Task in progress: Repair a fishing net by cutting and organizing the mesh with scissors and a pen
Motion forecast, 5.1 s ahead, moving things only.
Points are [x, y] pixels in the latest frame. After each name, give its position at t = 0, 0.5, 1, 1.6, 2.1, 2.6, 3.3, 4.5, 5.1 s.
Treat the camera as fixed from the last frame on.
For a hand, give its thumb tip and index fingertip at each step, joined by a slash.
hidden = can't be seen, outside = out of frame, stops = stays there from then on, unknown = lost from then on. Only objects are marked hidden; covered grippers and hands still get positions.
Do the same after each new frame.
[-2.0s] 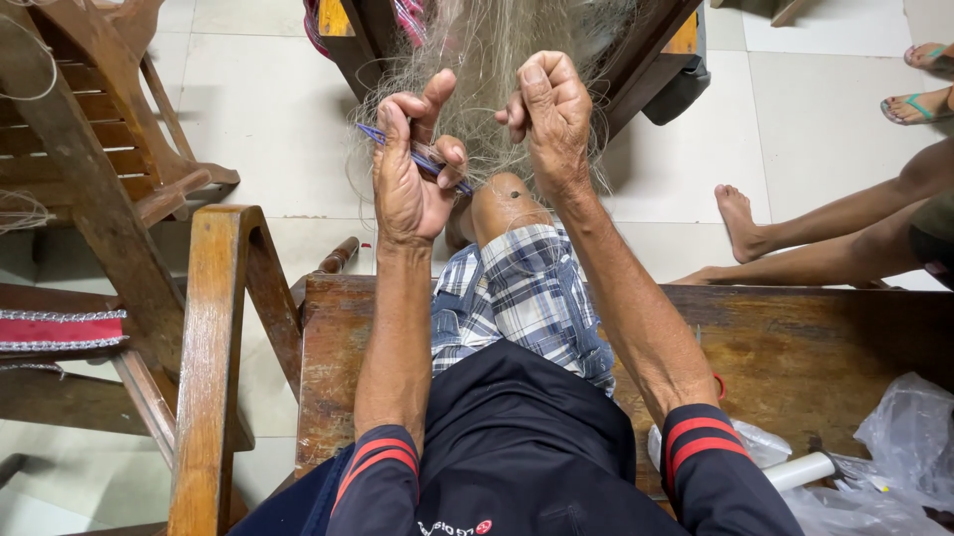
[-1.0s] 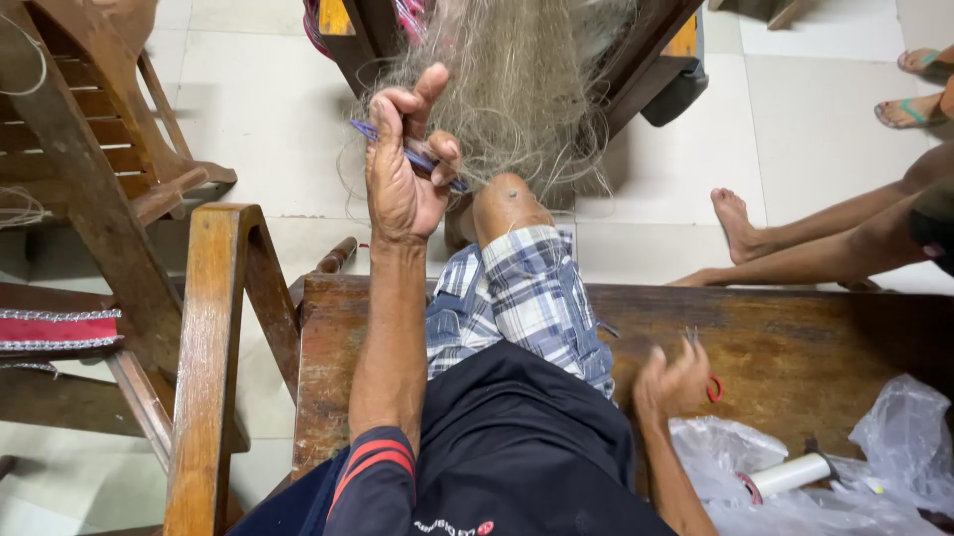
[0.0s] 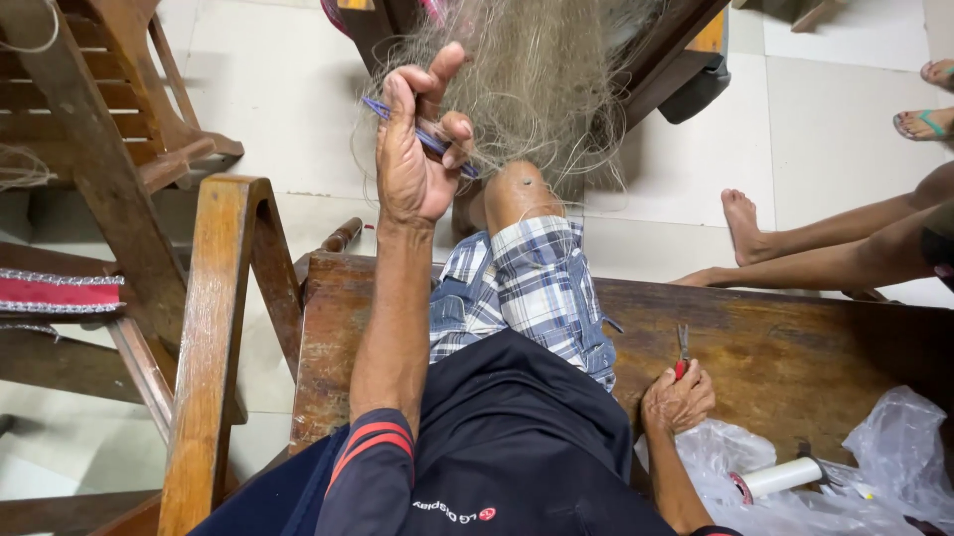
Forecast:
red-handled scissors: [683, 360] [678, 374] [671, 389] [672, 396] [662, 340] [715, 163] [549, 27] outside outside
blue pen-like netting needle: [422, 136] [419, 136] [422, 132] [422, 128] [419, 128] [417, 129] [378, 86] [372, 82] [364, 68]
nylon fishing net: [525, 71] [528, 73] [529, 65] [530, 65] [528, 69] [538, 75] [485, 72] [497, 3] outside
left hand: [395, 85]/[428, 90] [389, 82]/[419, 91] [392, 76]/[425, 78] [391, 72]/[422, 78] [387, 71]/[416, 77] [382, 71]/[413, 74] [322, 17]/[370, 21] [328, 18]/[372, 24] [323, 6]/[366, 22]
right hand: [671, 371]/[697, 360] [675, 385]/[683, 367] [672, 402]/[679, 396] [669, 412]/[658, 405] [641, 355]/[647, 338] [619, 205]/[661, 165] [518, 72]/outside outside [485, 4]/outside

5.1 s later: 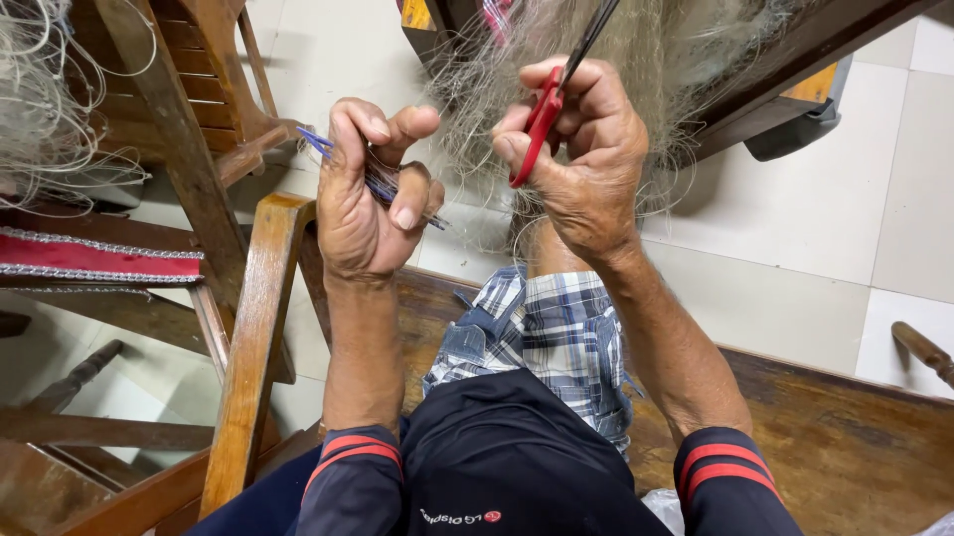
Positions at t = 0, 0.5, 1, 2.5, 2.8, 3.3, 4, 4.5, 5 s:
red-handled scissors: [555, 92] [548, 166] [540, 246] [535, 205] [532, 191] [548, 193] [564, 184] [549, 199] [534, 193]
blue pen-like netting needle: [374, 180] [380, 178] [394, 172] [396, 168] stops
nylon fishing net: [634, 67] [578, 70] [590, 78] [577, 36] [596, 26] [584, 31] [574, 28] stops
left hand: [339, 121]/[378, 139] [344, 116]/[383, 135] [354, 111]/[393, 130] [358, 103]/[386, 116] [359, 106]/[388, 118] [361, 105]/[392, 120] [360, 107]/[390, 122] [359, 104]/[389, 119] [363, 100]/[391, 116]
right hand: [498, 132]/[533, 81] [507, 217]/[534, 156] [557, 303]/[519, 257] [572, 266]/[517, 225] [566, 253]/[511, 218] [580, 241]/[528, 215] [597, 240]/[534, 203] [578, 254]/[534, 223] [579, 237]/[517, 213]

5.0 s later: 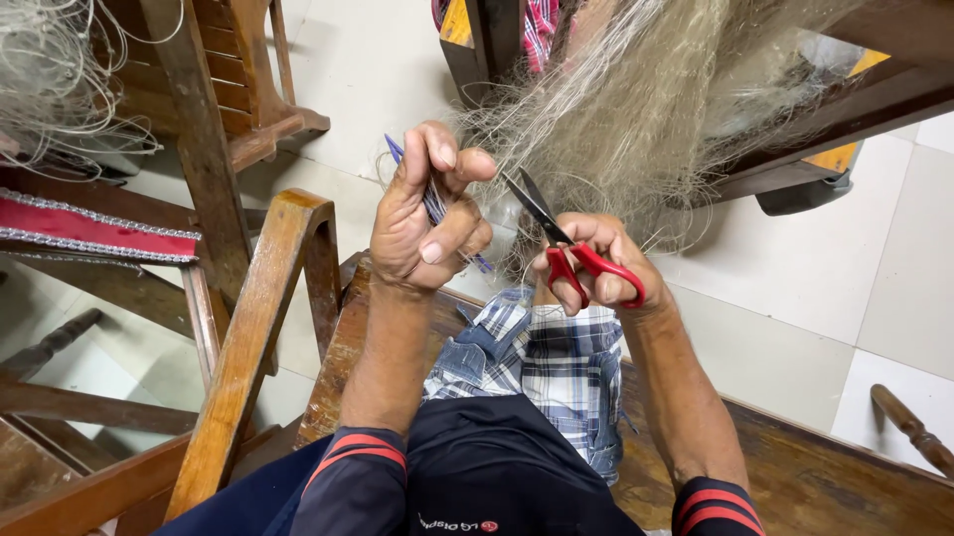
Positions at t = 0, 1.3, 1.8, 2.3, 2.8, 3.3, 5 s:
red-handled scissors: [566, 246] [565, 228] [561, 227] [553, 224] [595, 299] [706, 434] [690, 479]
blue pen-like netting needle: [437, 204] [437, 206] [435, 204] [433, 204] [425, 198] [432, 223] hidden
left hand: [412, 137]/[440, 159] [410, 140]/[438, 161] [408, 140]/[437, 160] [405, 139]/[433, 159] [396, 134]/[426, 153] [410, 169]/[447, 197] unknown
right hand: [608, 298]/[545, 261] [599, 279]/[536, 244] [586, 280]/[534, 245] [571, 275]/[536, 242] [602, 363]/[576, 311] [682, 429]/[704, 446] [671, 472]/[676, 487]

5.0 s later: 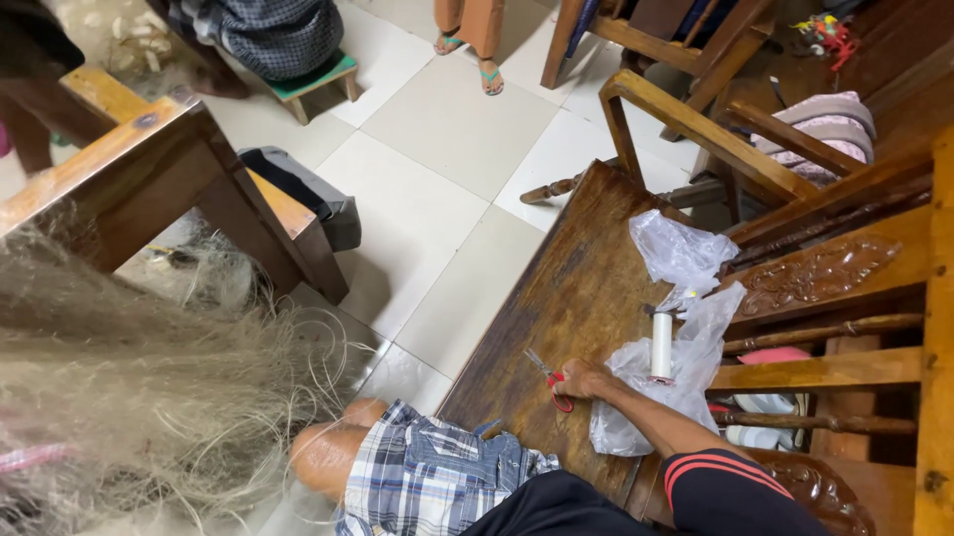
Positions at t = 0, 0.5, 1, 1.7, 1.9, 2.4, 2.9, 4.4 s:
red-handled scissors: [552, 380] [556, 400] stops
blue pen-like netting needle: hidden hidden hidden outside outside outside [375, 503] outside
nylon fishing net: hidden hidden hidden [58, 486] [50, 467] [91, 481] [139, 458] [154, 422]
right hand: [548, 389]/[563, 386] [419, 432]/[419, 429] outside [253, 519]/[196, 482] [267, 463]/[229, 462] [301, 427]/[263, 425] [331, 376]/[294, 378] [380, 357]/[349, 372]

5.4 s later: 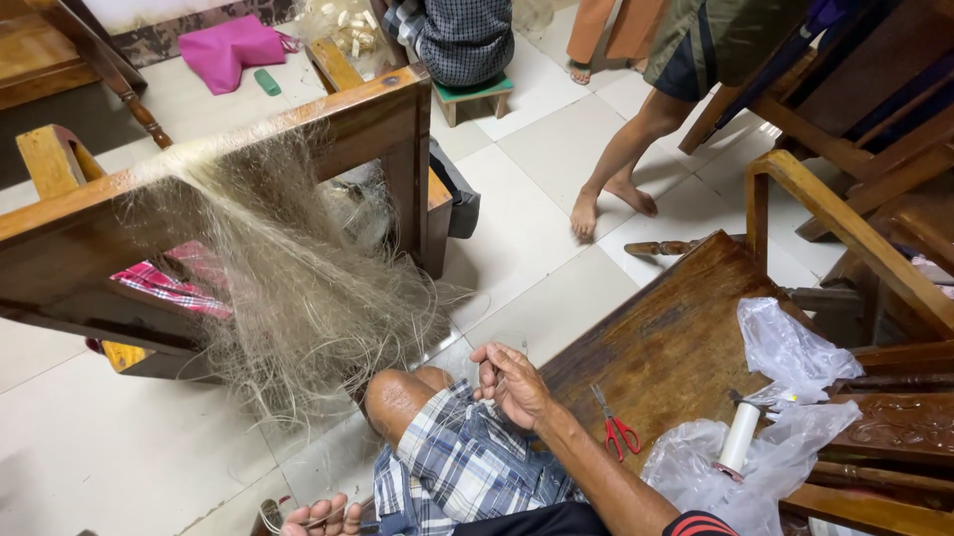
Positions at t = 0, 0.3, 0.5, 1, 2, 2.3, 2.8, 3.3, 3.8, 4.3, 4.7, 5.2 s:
blue pen-like netting needle: [322, 530] [323, 535] outside outside outside outside outside outside outside outside outside [353, 533]
left hand: [290, 517]/[301, 506] outside/[232, 521] outside [315, 505]/[325, 488] outside outside outside outside outside outside outside [359, 508]/[359, 502]
right hand: [487, 346]/[473, 356] [502, 331]/[488, 338] [508, 330]/[494, 336] [522, 313]/[505, 321] [546, 309]/[535, 318] [560, 308]/[554, 312] [549, 323]/[545, 323] [535, 338]/[530, 334] [552, 318]/[544, 318] [559, 314]/[555, 319] [547, 317]/[536, 321] [461, 492]/[413, 470]

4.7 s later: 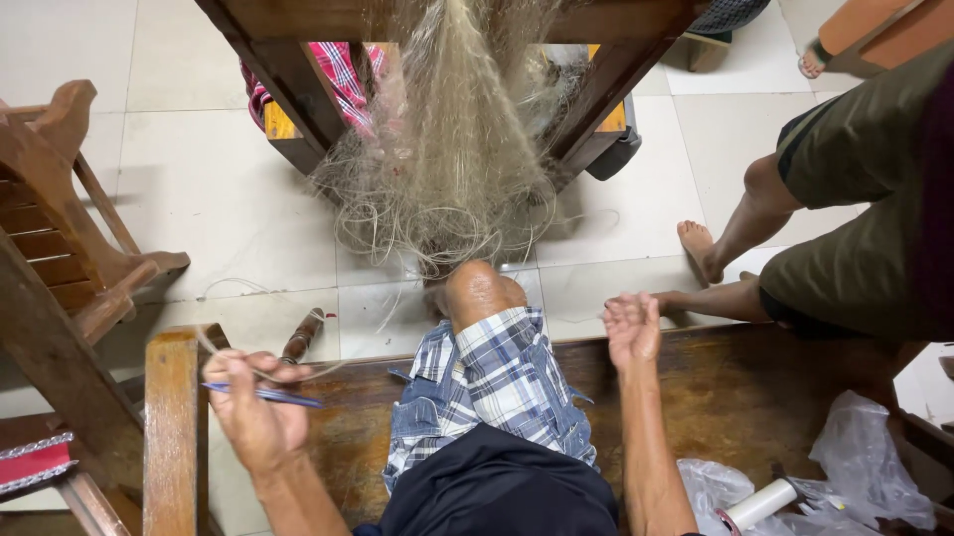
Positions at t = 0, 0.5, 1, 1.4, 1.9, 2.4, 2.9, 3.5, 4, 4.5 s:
blue pen-like netting needle: [264, 393] [424, 383] [467, 376] [487, 389] [476, 339] [450, 408] [320, 457] [284, 448] [224, 448] [313, 442]
nylon fishing net: [447, 141] [459, 142] [458, 151] [460, 154] [477, 170] [481, 177] [483, 183] [474, 197] [483, 183] [463, 180]
left hand: [232, 363]/[241, 362] [438, 367]/[437, 361] [465, 345]/[482, 338] [479, 349]/[504, 349] [474, 302]/[483, 306] [458, 373]/[464, 383] [306, 424]/[313, 430] [251, 405]/[270, 419] [189, 399]/[217, 410] [289, 396]/[303, 404]
right hand: [654, 295]/[637, 293] [527, 404]/[478, 360] [590, 355]/[558, 339] [673, 350]/[637, 333] [717, 351]/[685, 329] [692, 328]/[671, 316] [703, 323]/[693, 319] [741, 312]/[739, 317] [699, 306]/[701, 311] [642, 306]/[653, 299]

